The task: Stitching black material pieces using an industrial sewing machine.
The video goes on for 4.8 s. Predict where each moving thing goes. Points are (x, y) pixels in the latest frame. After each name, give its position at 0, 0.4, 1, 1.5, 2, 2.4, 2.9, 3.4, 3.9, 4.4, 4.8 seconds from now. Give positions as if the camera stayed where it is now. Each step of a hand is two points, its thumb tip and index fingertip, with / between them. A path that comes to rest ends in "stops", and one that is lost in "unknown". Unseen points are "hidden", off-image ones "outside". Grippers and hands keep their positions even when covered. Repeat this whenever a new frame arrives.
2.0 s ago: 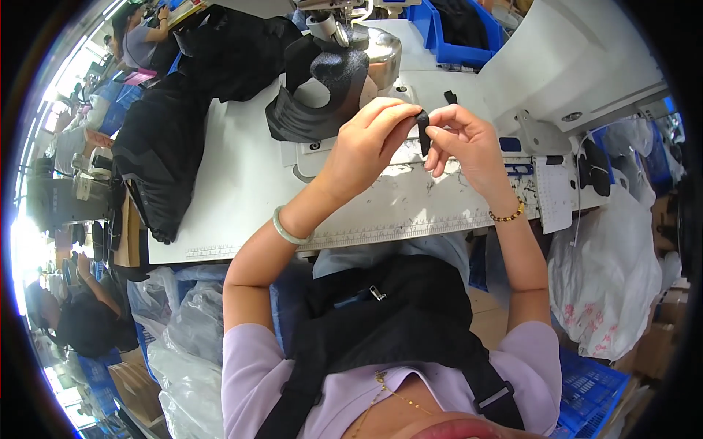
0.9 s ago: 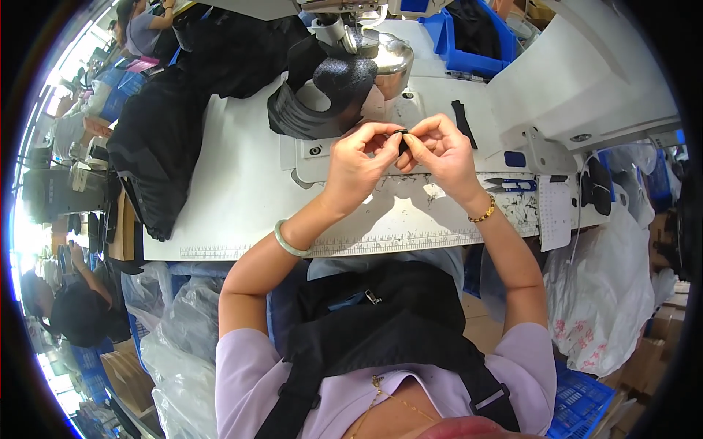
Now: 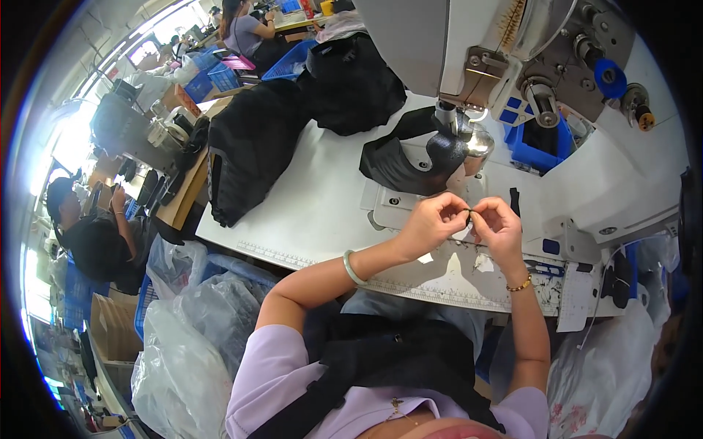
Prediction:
short black webbing strap: (469, 216) (460, 216) (455, 216) (452, 197) (424, 131) (455, 143) (453, 139) stops
black mesh shoe upper: (415, 157) (415, 157) (415, 157) (415, 157) (415, 157) (436, 167) (438, 163) (437, 165) (432, 167) stops
left hand: (465, 217)/(464, 212) (460, 214)/(458, 211) (440, 211)/(443, 211) (442, 194)/(441, 195) (411, 129)/(414, 131) (440, 137)/(440, 141) (435, 131)/(434, 141) (435, 131)/(435, 140) (444, 132)/(437, 143) (439, 129)/(441, 136) (438, 128)/(438, 134)
right hand: (473, 214)/(476, 209) (467, 211)/(469, 203) (457, 229)/(458, 207) (453, 210)/(462, 192) (460, 164)/(468, 177) (463, 163)/(487, 174) (463, 166)/(482, 160) (459, 169)/(460, 145) stops

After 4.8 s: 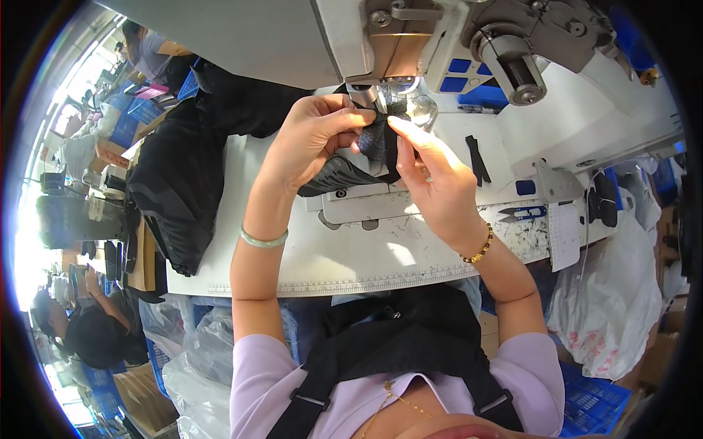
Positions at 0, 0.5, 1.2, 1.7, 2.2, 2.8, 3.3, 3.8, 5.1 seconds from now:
short black webbing strap: (382, 119) (380, 115) (382, 117) hidden hidden hidden (270, 227) hidden hidden
black mesh shoe upper: (365, 154) (367, 156) (370, 160) (362, 161) (328, 199) (229, 212) (248, 232) (260, 234) hidden
left hand: (362, 110)/(364, 118) (361, 103)/(362, 114) (363, 111)/(366, 116) (355, 95)/(356, 112) (355, 146)/(358, 139) (218, 198)/(216, 174) (241, 213)/(236, 187) (221, 248)/(249, 240) (193, 123)/(181, 106)
right hand: (400, 155)/(398, 123) (400, 145)/(414, 125) (408, 157)/(430, 148) (429, 132)/(443, 125) (404, 167)/(416, 140) (242, 190)/(231, 173) (301, 230)/(274, 242) (294, 266)/(283, 260) (314, 238)/(303, 237)

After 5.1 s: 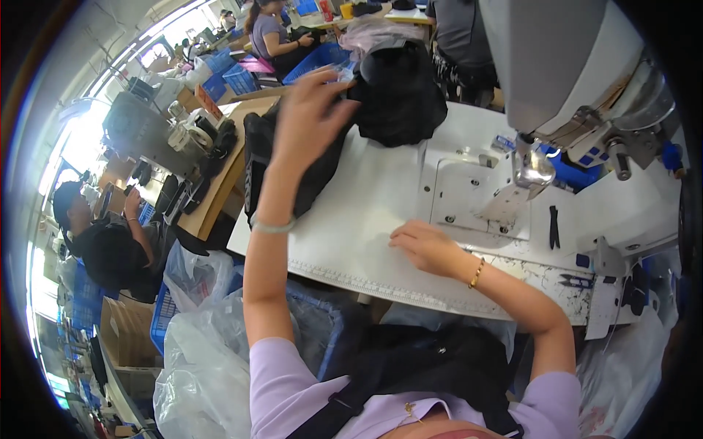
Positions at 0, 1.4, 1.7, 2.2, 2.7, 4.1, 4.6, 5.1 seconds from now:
short black webbing strap: (554, 227) (554, 227) (554, 227) (547, 223) (546, 223) (535, 246) (520, 237) (512, 232)
black mesh shoe upper: (390, 71) (488, 186) (498, 186) (490, 180) stops
left hand: (349, 104)/(345, 85) (492, 137)/(490, 144) (505, 132)/(507, 134) (469, 199)/(473, 188) (477, 260)/(488, 258) (527, 242)/(532, 227) (516, 234)/(518, 226) (503, 225)/(506, 219)
right hand: (405, 250)/(397, 245) (506, 195)/(498, 199) (514, 191)/(504, 193) (550, 227)/(553, 227) (547, 230)/(551, 228) (540, 247)/(537, 239) (528, 236)/(528, 233) (515, 238)/(526, 224)

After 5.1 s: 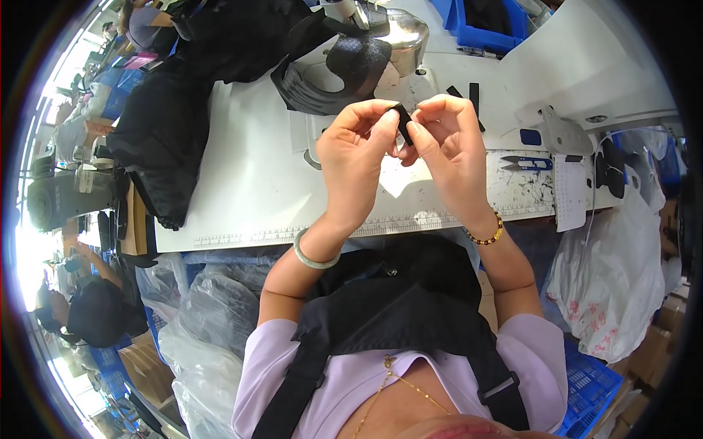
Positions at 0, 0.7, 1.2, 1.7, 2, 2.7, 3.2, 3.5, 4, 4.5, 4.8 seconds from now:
short black webbing strap: (403, 124) (392, 115) (340, 74) (363, 43) (363, 42) (367, 43) (363, 38) stops
black mesh shoe upper: (335, 71) (335, 71) (335, 71) (359, 79) (361, 74) (351, 81) (347, 81) (350, 79) (350, 81) (351, 89) (355, 91)
left hand: (390, 118)/(393, 109) (370, 113)/(373, 116) (326, 64)/(332, 66) (345, 45)/(348, 56) (340, 42)/(343, 53) (351, 42)/(347, 56) (348, 34)/(352, 43) (352, 34)/(359, 41) (346, 30)/(355, 39) stops
right hand: (412, 131)/(424, 107) (403, 131)/(405, 106) (397, 103)/(421, 80) (389, 71)/(422, 69) (383, 78)/(385, 45) (379, 83)/(381, 52) (380, 72)/(377, 45) (382, 74)/(381, 48) (387, 66)/(408, 47) (394, 71)/(421, 66) (396, 74)/(419, 65)

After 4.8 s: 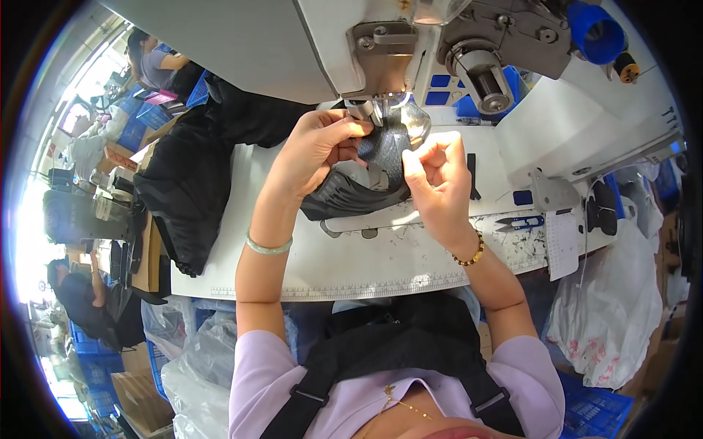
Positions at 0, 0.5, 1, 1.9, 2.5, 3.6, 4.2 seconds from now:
short black webbing strap: (380, 128) hidden hidden (274, 215) hidden hidden hidden
black mesh shoe upper: (368, 173) (364, 173) (277, 233) (262, 225) (231, 261) hidden hidden
black mesh shoe upper: hidden hidden hidden hidden hidden (225, 97) (223, 69)
left hand: (362, 120)/(366, 127) (353, 106)/(355, 118) (284, 204)/(292, 190) (257, 214)/(248, 183) (209, 257)/(212, 242) (204, 114)/(197, 106) (215, 45)/(212, 49)
right hand: (403, 159)/(422, 150) (431, 142)/(456, 135) (309, 189)/(293, 148) (309, 232)/(283, 238) (303, 309)/(283, 307) (303, 247)/(289, 249) (370, 220)/(359, 220)

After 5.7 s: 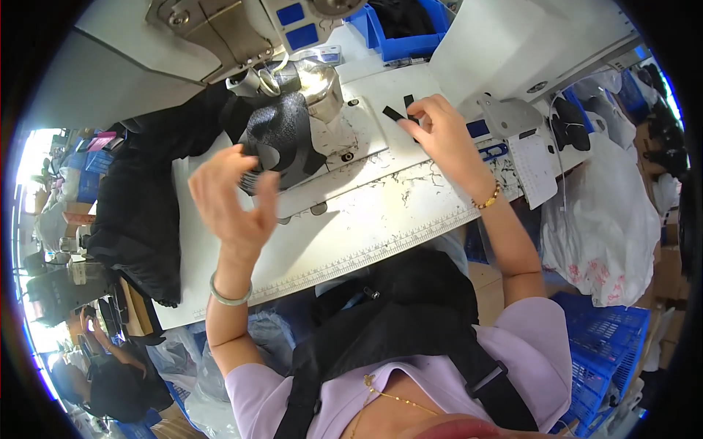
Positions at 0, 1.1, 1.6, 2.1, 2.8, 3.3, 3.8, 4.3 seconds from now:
short black webbing strap: (398, 119) (366, 166) (357, 171) (355, 171) (350, 180) (341, 172) (280, 101) (296, 111)
black mesh shoe upper: (277, 137) (277, 137) (277, 137) (277, 137) (277, 137) (277, 137) (290, 159) (294, 148)
left hand: (255, 163)/(248, 156) (359, 174)/(356, 157) (347, 170)/(345, 158) (346, 174)/(346, 164) (337, 189)/(339, 189) (321, 181)/(324, 181) (257, 107)/(264, 118) (265, 106)/(269, 114)
right hand: (404, 121)/(410, 115) (369, 163)/(369, 155) (358, 168)/(359, 158) (360, 167)/(356, 161) (365, 176)/(349, 148) (349, 191)/(341, 167) (309, 117)/(343, 113) (317, 132)/(328, 108)

